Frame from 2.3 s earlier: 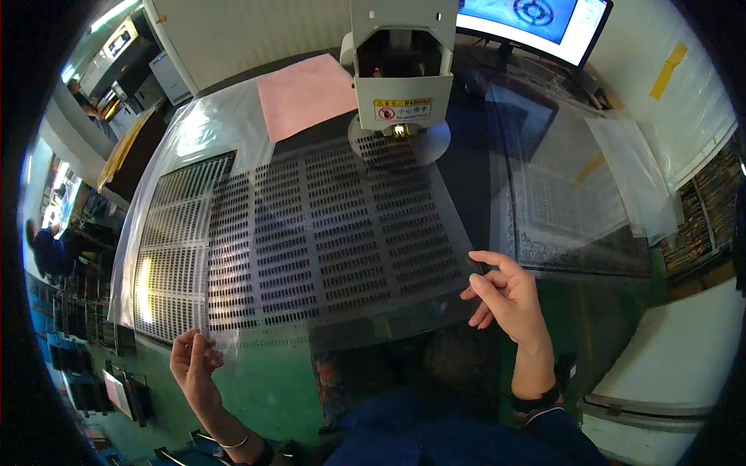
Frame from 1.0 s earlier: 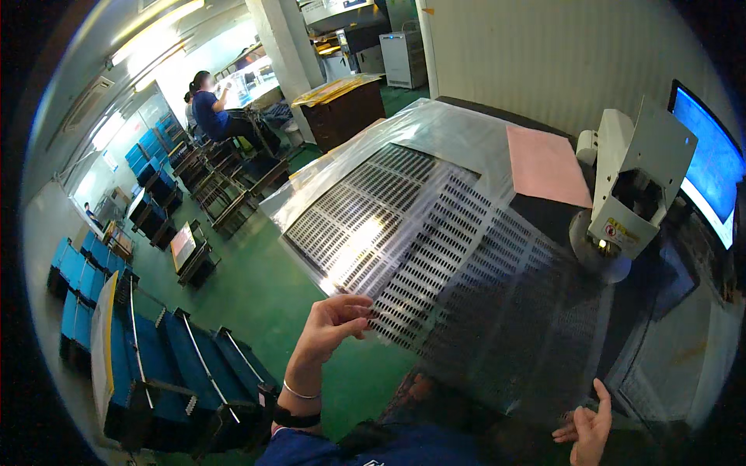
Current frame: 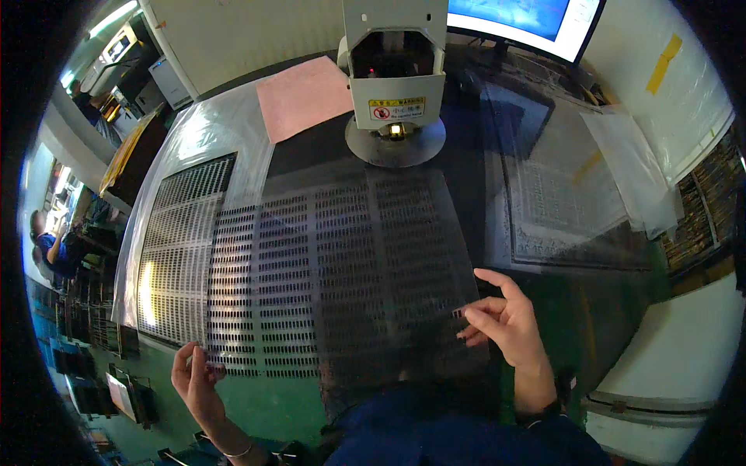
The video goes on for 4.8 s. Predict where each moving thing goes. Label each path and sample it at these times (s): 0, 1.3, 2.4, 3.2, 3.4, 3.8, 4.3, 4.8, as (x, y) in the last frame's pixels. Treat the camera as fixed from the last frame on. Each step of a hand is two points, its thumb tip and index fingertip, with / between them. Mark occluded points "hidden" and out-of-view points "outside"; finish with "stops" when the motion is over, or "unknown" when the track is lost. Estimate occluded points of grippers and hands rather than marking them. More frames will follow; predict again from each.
clear film sheet with black dash pattern: (338, 280) (338, 250) (328, 252) (435, 277) (469, 269) (475, 250) (472, 233) (472, 233)
left hand: (196, 348)/(198, 346) (196, 320)/(197, 316) (201, 321)/(201, 315) (310, 359)/(308, 377) (332, 336)/(328, 353) (349, 348)/(332, 329) (374, 337)/(358, 300) unknown
right hand: (473, 311)/(478, 272) (479, 270)/(485, 235) (478, 266)/(484, 232) (578, 291)/(578, 269) (596, 297)/(596, 277) (595, 286)/(595, 269) (590, 268)/(589, 252) (591, 265)/(590, 249)

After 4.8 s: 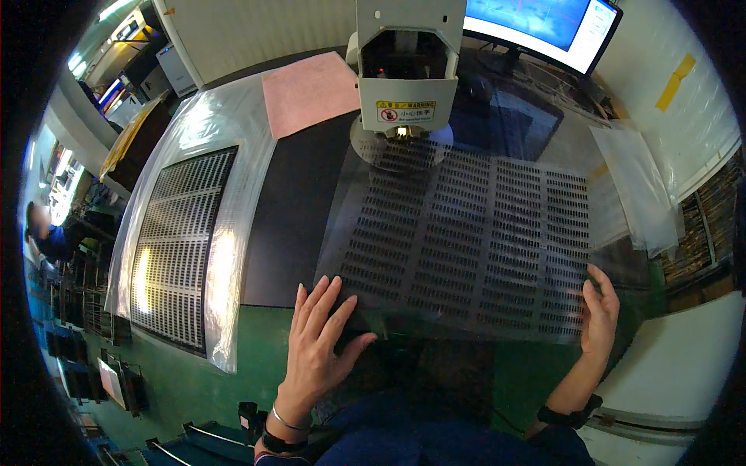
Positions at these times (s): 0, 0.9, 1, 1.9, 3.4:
clear film sheet with black dash pattern: (472, 241) (470, 240) (469, 240) (491, 279) (490, 266)
right hand: (590, 282)/(590, 265) (591, 280)/(591, 262) (590, 280)/(590, 263) (603, 318)/(615, 283) (602, 310)/(612, 278)

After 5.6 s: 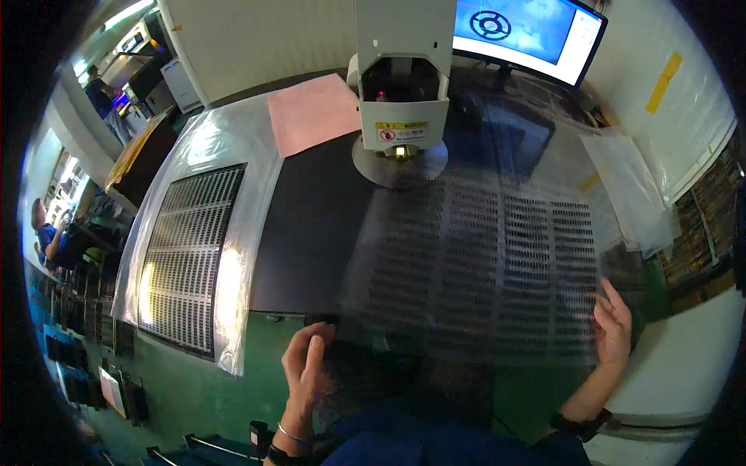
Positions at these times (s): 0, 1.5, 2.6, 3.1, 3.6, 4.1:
clear film sheet with black dash pattern: (484, 270) (446, 287) (403, 172) (478, 171) (478, 150) (609, 175)
left hand: (321, 340)/(317, 325) (276, 358)/(269, 347) (205, 263)/(198, 253) (258, 319)/(261, 292) (256, 328)/(261, 288) (302, 363)/(300, 352)
right hand: (600, 307)/(606, 276) (580, 320)/(588, 285) (537, 224)/(519, 207) (592, 262)/(586, 240) (589, 267)/(587, 245) (608, 245)/(614, 235)

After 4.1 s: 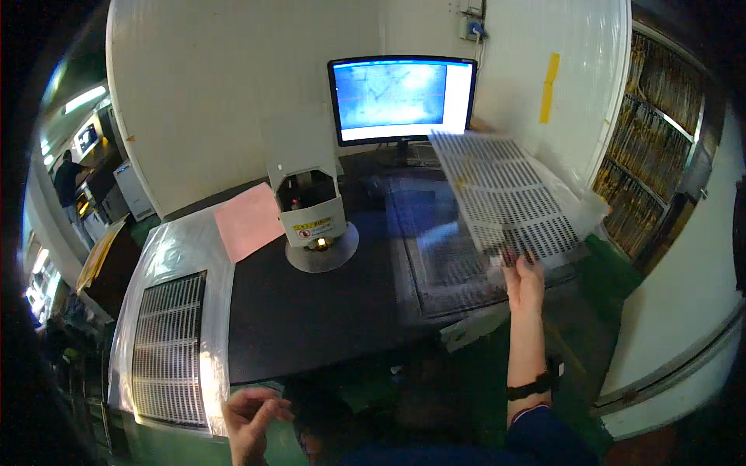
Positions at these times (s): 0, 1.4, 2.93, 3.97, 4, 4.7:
clear film sheet with black dash pattern: (507, 200) (490, 231) stops
black-bordered patterned film sheet: (167, 347) (164, 373) (276, 361) (277, 365) (278, 365) (275, 371)
black-bordered patterned film sheet: hidden (159, 375) (276, 363) (279, 368) (279, 368) (277, 373)
left hand: (276, 403)/(273, 397) (187, 407)/(188, 405) (265, 424)/(276, 428) (267, 427)/(296, 443) (268, 428)/(297, 444) (289, 443)/(299, 442)
right hand: (522, 257)/(528, 247) (451, 300)/(448, 279) (379, 381)/(372, 376) (406, 344)/(397, 347) (410, 339)/(400, 343) (390, 355)/(383, 349)

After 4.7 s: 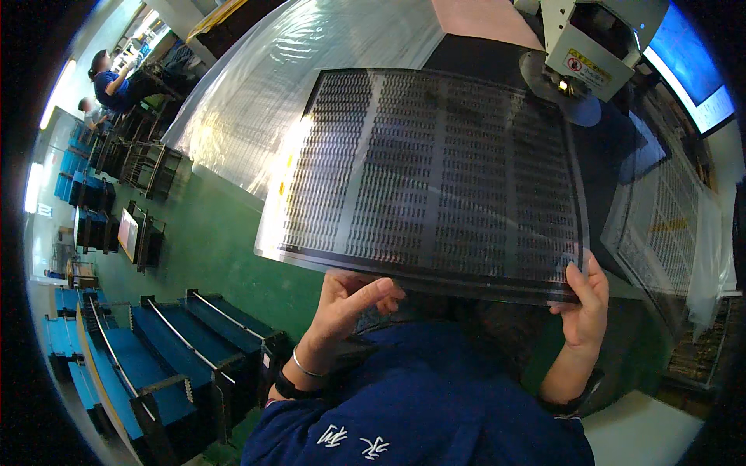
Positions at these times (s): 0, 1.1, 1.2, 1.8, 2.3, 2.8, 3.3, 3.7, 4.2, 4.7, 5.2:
black-bordered patterned film sheet: (436, 181) (430, 174) (424, 172) (413, 184) (428, 171) (342, 120) (338, 146) (368, 150) (361, 157) (389, 165) (419, 160)
black-bordered patterned film sheet: (436, 184) (430, 186) (424, 184) (427, 198) (448, 176) (573, 144) (644, 153) (670, 149) (473, 166) (394, 163) (423, 152)
left hand: (386, 282)/(394, 284) (312, 235)/(335, 240) (307, 238)/(324, 240) (277, 232)/(279, 223) (273, 230)/(272, 220) (199, 230)/(200, 218) (205, 219)/(212, 217) (214, 225)/(215, 216) (244, 224)/(264, 209) (268, 218)/(272, 227) (263, 212)/(272, 214)
right hand: (574, 262)/(568, 248) (578, 261)/(569, 247) (577, 258)/(568, 247) (562, 278)/(565, 259) (569, 269)/(559, 254) (642, 294)/(640, 274) (666, 308)/(668, 291) (677, 323)/(681, 308) (562, 250)/(561, 226) (581, 263)/(598, 236) (562, 271)/(563, 248)

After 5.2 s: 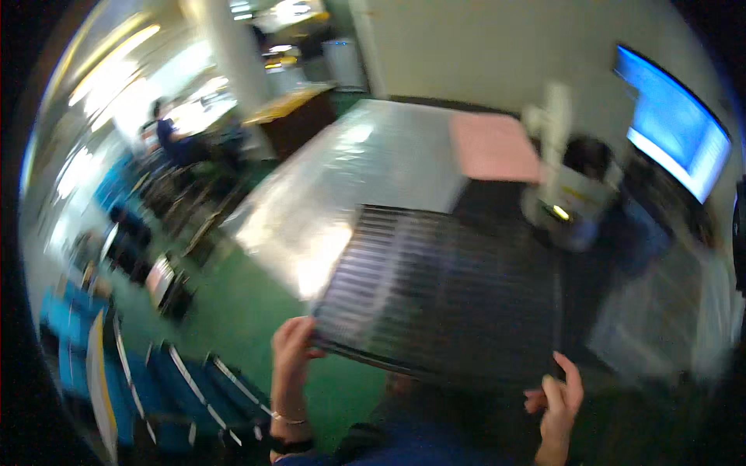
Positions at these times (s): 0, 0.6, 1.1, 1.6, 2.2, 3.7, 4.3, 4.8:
black-bordered patterned film sheet: (437, 297) (472, 306) (478, 301) (488, 293) (488, 290) (487, 287) (466, 300) (469, 300)
black-bordered patterned film sheet: (441, 291) (476, 297) (485, 288) (494, 281) (494, 277) (493, 276) (466, 293) (471, 297)
left hand: (311, 320)/(316, 322) (306, 315)/(307, 325) (316, 308)/(318, 313) (328, 300)/(327, 305) (330, 297)/(332, 300) (331, 297)/(332, 300) (315, 329)/(314, 299) (311, 315)/(310, 315)
right hand: (550, 378)/(555, 359) (558, 382)/(561, 366) (567, 368)/(571, 355) (576, 357)/(581, 344) (578, 352)/(583, 338) (580, 348)/(585, 335) (547, 385)/(564, 356) (554, 387)/(571, 353)

